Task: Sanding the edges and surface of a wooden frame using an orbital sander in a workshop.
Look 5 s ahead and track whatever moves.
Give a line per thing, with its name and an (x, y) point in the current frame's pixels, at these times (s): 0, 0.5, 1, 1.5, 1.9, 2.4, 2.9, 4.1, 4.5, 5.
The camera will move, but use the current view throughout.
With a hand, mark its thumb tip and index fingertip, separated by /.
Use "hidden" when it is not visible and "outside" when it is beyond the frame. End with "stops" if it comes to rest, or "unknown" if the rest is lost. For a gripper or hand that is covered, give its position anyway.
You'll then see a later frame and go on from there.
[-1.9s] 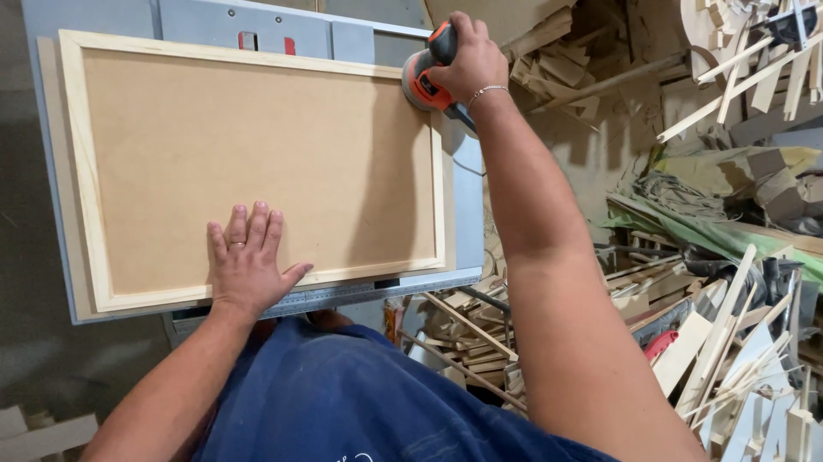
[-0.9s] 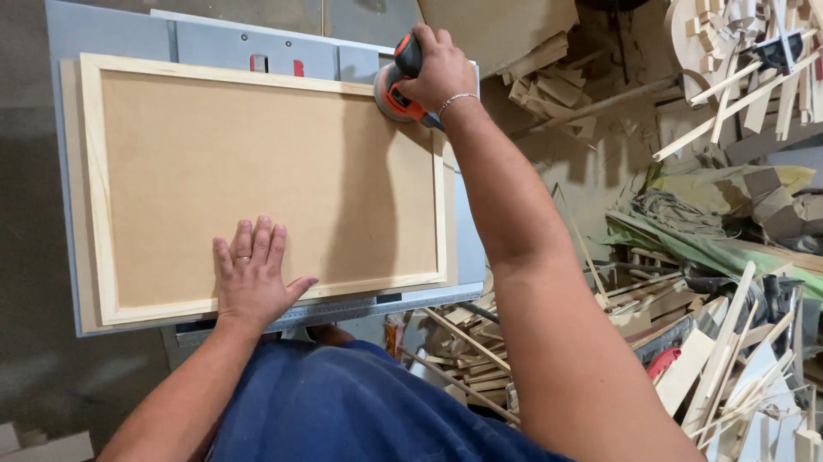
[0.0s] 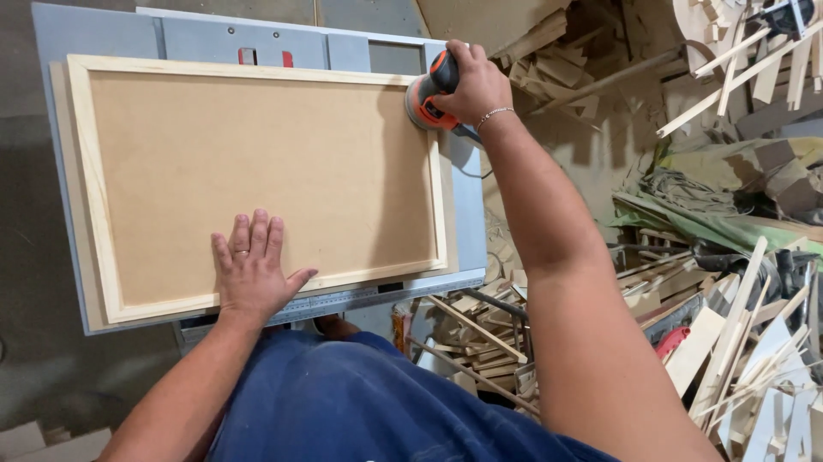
orange and black orbital sander: (435, 98) (438, 139) (444, 187) (447, 229) (447, 253) (408, 268) (352, 283) (440, 274) (442, 246) (445, 195)
right hand: (440, 100)/(448, 50) (443, 151)/(454, 97) (452, 203)/(459, 150) (455, 249)/(460, 199) (459, 279)/(461, 229) (417, 295)/(417, 245) (359, 314)/(343, 265) (445, 299)/(454, 251) (448, 270)/(458, 220) (452, 212)/(464, 162)

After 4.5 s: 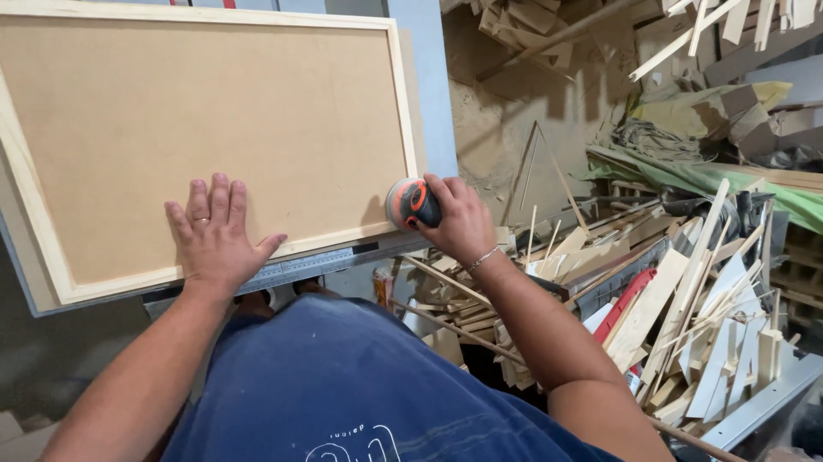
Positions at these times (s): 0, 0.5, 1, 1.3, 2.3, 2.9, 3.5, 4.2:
orange and black orbital sander: (413, 204) (413, 150) (406, 85) (401, 56) (352, 13) (313, 15) (376, 19) (400, 78)
right hand: (421, 228)/(428, 176) (421, 167)/(430, 113) (413, 95)/(422, 39) (410, 60)/(418, 2) (362, 6)/outside (320, 8)/outside (385, 14)/outside (409, 83)/(414, 26)

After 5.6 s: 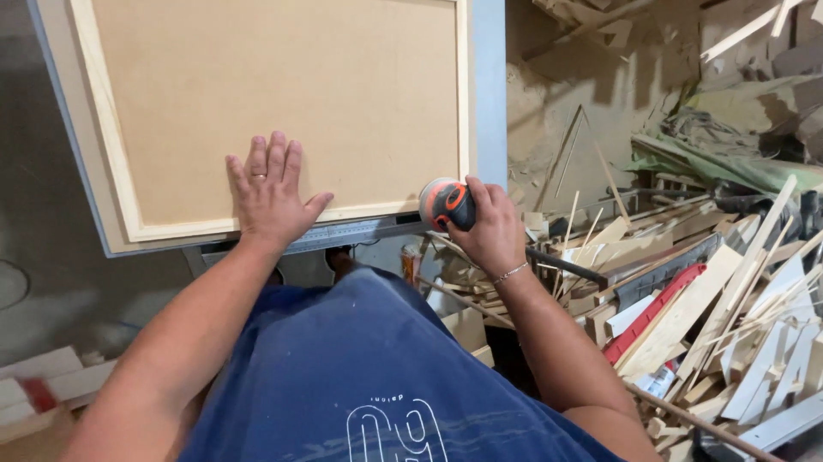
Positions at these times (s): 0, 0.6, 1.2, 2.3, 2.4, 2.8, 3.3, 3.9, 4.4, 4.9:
orange and black orbital sander: (447, 205) (415, 215) (312, 225) (120, 262) (114, 262) (90, 260) (174, 237) (296, 224) (366, 214) (439, 210)
left hand: (331, 197)/(295, 146) (160, 149)/(132, 96) (159, 149)/(134, 96) (145, 143)/(133, 99) (136, 133)/(133, 98) (128, 142)/(117, 93) (121, 140)/(115, 90) stops
right hand: (450, 228)/(468, 177) (417, 233)/(441, 186) (318, 244)/(327, 194) (150, 285)/(85, 235) (147, 288)/(79, 240) (120, 290)/(47, 239) (174, 259)/(159, 206) (295, 243)/(310, 192) (368, 228)/(391, 183) (440, 218)/(473, 183)

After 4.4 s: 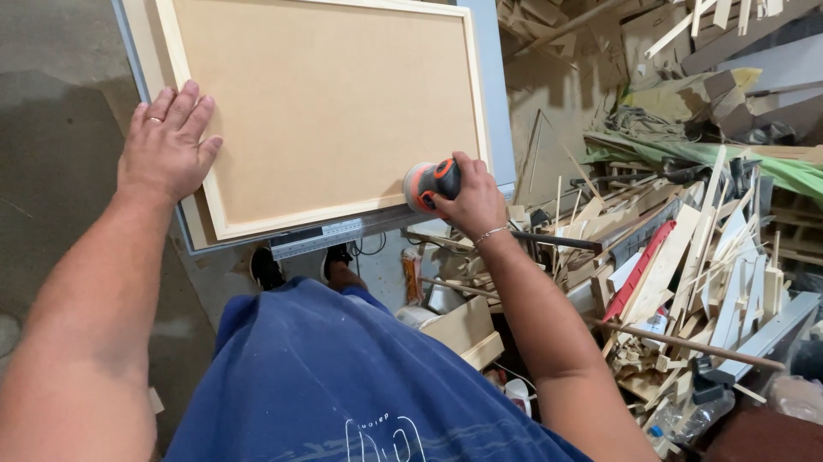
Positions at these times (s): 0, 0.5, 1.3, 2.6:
orange and black orbital sander: (433, 186) (486, 181) (446, 186) (495, 166)
left hand: (219, 137)/(208, 96) (220, 136)/(208, 97) (220, 144)/(209, 94) (268, 142)/(208, 84)
right hand: (437, 197)/(453, 157) (489, 186)/(512, 154) (443, 197)/(468, 155) (493, 170)/(512, 141)

